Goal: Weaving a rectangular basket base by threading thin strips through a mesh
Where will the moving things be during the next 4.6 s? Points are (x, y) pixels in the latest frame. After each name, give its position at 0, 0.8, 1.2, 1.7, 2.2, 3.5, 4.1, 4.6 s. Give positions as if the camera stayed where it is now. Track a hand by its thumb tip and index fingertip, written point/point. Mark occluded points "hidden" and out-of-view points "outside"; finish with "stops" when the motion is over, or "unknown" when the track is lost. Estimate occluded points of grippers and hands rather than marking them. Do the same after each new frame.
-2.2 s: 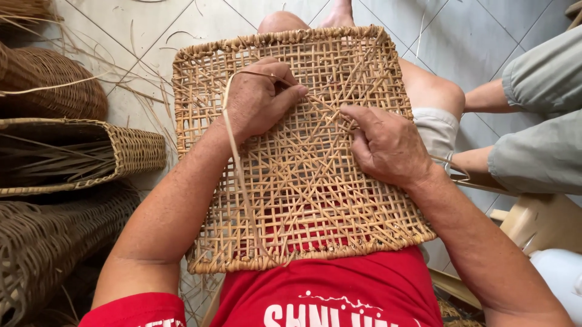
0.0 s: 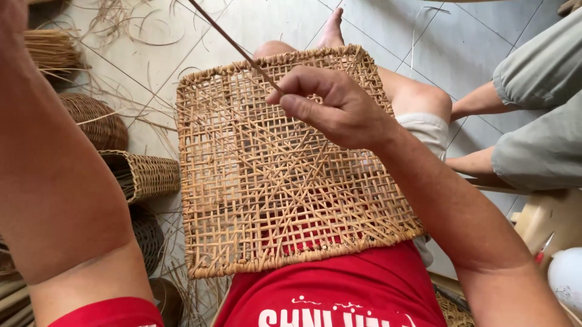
rectangular woven rattan basket base: (293, 163) (291, 165) (286, 165) (286, 165) (286, 165) (292, 161) (302, 161) (301, 154)
thin rattan weaving strip: (238, 49) (251, 72) (293, 70) (294, 58) (300, 83) (310, 117) (313, 112) (326, 128)
right hand: (286, 102)/(274, 105) (334, 114)/(319, 117) (305, 101)/(297, 84) (317, 100)/(313, 75) (308, 92)/(297, 79) (336, 125)/(323, 124) (351, 118)/(329, 118) (355, 143)/(350, 138)

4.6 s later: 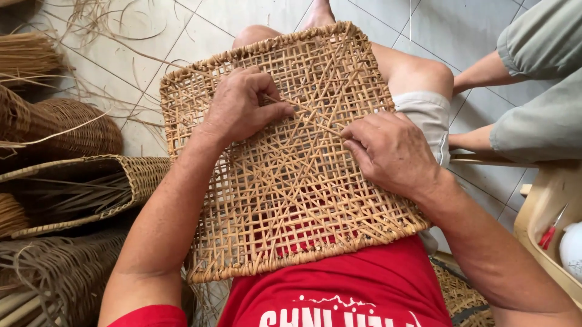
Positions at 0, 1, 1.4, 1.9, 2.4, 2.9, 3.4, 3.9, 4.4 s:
rectangular woven rattan basket base: (287, 154) (277, 167) (248, 173) (248, 173) (248, 173) (248, 173) (248, 173) (248, 173) (264, 158)
thin rattan weaving strip: (314, 123) (272, 100) (220, 51) (225, 46) (318, 69) (349, 45) (304, 36) (299, 80) (321, 134)
left hand: (288, 110)/(272, 105) (273, 100)/(262, 94) (177, 31)/(170, 35) (158, 24)/(152, 46) (268, 73)/(260, 87) (257, 70)/(256, 79) (246, 69)/(267, 70) (265, 87)/(275, 68) (319, 183)/(327, 142)
right hand: (344, 138)/(339, 132) (333, 160)/(328, 151) (263, 101)/(246, 74) (297, 98)/(272, 106) (292, 75)/(287, 75) (305, 63)/(297, 62) (311, 61)/(301, 62) (324, 67)/(316, 69) (327, 98)/(318, 99)

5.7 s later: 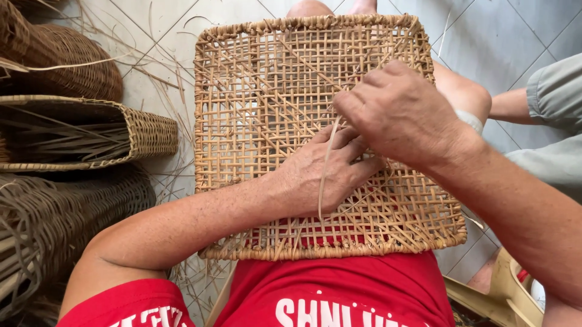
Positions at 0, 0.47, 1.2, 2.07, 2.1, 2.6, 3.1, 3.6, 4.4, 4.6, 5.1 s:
thin rattan weaving strip: (326, 163) (331, 157) (351, 134) (352, 167) (353, 166) (346, 173) (338, 172) (375, 177) (364, 183) (373, 160) (372, 136)
left hand: (356, 177)/(389, 160) (368, 179)/(386, 161) (367, 181)/(384, 163) (358, 180)/(385, 163) (358, 180)/(386, 162) (358, 177)/(378, 164) (369, 191)/(388, 164) (376, 229)/(389, 166) stops
right hand: (351, 103)/(359, 113) (374, 96)/(375, 105) (361, 99)/(350, 95) (366, 117)/(357, 111) (364, 118)/(356, 111) (356, 122)/(362, 126) (362, 118)/(363, 117) (366, 129)/(358, 116) (353, 144)/(343, 128) (360, 119)/(348, 110) (372, 96)/(357, 90)

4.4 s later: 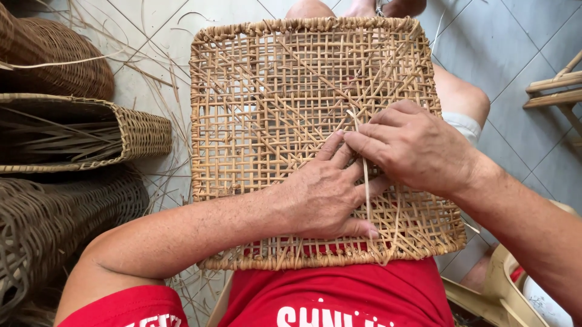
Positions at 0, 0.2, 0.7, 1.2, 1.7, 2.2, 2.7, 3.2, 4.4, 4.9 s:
thin rattan weaving strip: (367, 191) (376, 167) (375, 142) (393, 123) (379, 100) (391, 149) (367, 168) (373, 152) (406, 102) (414, 101)
left hand: (380, 237)/(396, 175) (380, 238)/(396, 174) (379, 238)/(400, 173) (326, 162)/(332, 133) (324, 132)/(328, 92) (326, 130)/(329, 92) (326, 128)/(330, 88) (323, 130)/(329, 90) (338, 109)/(335, 102) (337, 109)/(332, 99)
right hand: (356, 151)/(345, 134) (364, 125)/(351, 116) (375, 102)/(360, 96) (369, 113)/(361, 105) (374, 96)/(371, 103) (385, 104)/(376, 105) (386, 105)/(375, 100) (377, 114)/(369, 109) (382, 111)/(372, 108) (396, 105)/(387, 107)

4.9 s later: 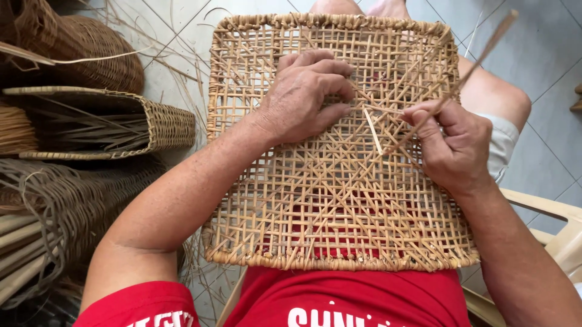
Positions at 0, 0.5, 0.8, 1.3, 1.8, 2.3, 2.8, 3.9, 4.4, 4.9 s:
thin rattan weaving strip: (436, 107) (422, 105) (434, 110) (485, 103) (504, 118) (500, 144) (395, 139) (395, 212) (478, 155) (461, 159)
left hand: (355, 113)/(351, 102) (357, 110)/(359, 102) (359, 108)/(361, 99) (360, 95)/(365, 82) (392, 106)/(392, 111) (395, 120)/(396, 121) (385, 161)/(406, 120) (390, 244)/(412, 180) (394, 245)/(412, 182) (396, 247)/(412, 183)
right hand: (416, 111)/(408, 112) (408, 116)/(400, 114) (398, 120)/(390, 113) (447, 98)/(438, 98) (448, 106)/(438, 104) (444, 128)/(432, 113) (421, 115)/(417, 106) (373, 133)/(371, 131) (394, 116)/(388, 111) (397, 113)/(392, 110)

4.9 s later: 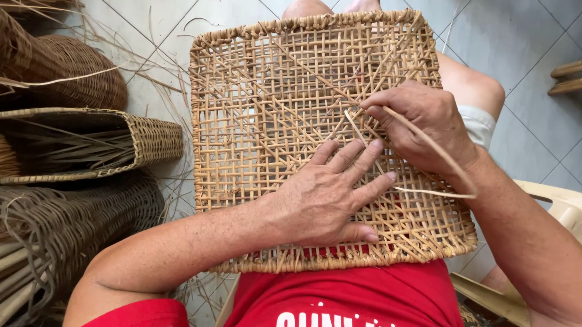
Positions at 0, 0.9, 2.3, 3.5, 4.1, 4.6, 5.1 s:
rectangular woven rattan basket base: (324, 145) (324, 149) (321, 157) (318, 158) (316, 160) (316, 158) (317, 155)
thin rattan weaving strip: (436, 147) (355, 154) (345, 84) (364, 110) (254, 18) (301, 12) (271, 20)
left hand: (380, 241)/(392, 175) (333, 100)/(324, 102) (330, 102)/(329, 91) (332, 92)/(324, 92) outside (335, 66)/(345, 63) outside
right hand: (370, 108)/(366, 105) (375, 103)/(366, 108) (363, 104)/(355, 103) (355, 111)/(357, 101) (362, 107)/(357, 109) (359, 113)/(349, 104) (360, 113)/(349, 102)

